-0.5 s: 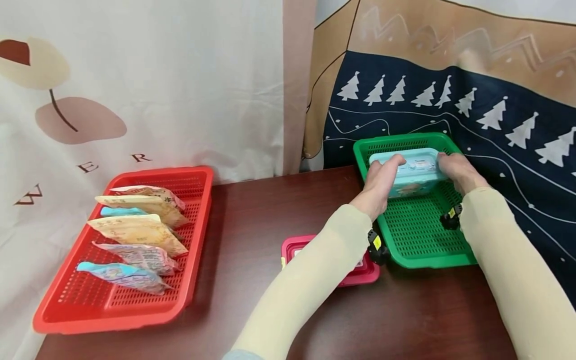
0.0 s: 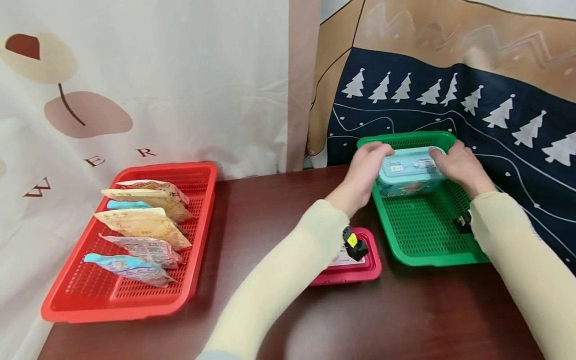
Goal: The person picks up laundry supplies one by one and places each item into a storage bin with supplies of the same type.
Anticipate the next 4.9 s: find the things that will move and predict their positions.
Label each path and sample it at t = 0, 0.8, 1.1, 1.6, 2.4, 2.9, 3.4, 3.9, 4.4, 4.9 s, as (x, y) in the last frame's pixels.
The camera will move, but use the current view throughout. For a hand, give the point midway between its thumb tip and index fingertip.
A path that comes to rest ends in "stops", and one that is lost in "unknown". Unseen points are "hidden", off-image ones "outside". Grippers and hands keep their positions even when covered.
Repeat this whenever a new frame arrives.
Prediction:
pink laundry pod box: (342, 260) (342, 260) (342, 260) (342, 260) (318, 255) (303, 238) (297, 232) stops
left hand: (381, 145) (282, 185) (278, 219) (280, 242) (279, 248) (265, 233) (260, 231) stops
right hand: (441, 143) (394, 164) (373, 193) (349, 232) (346, 222) (334, 205) (332, 203) (337, 214) stops

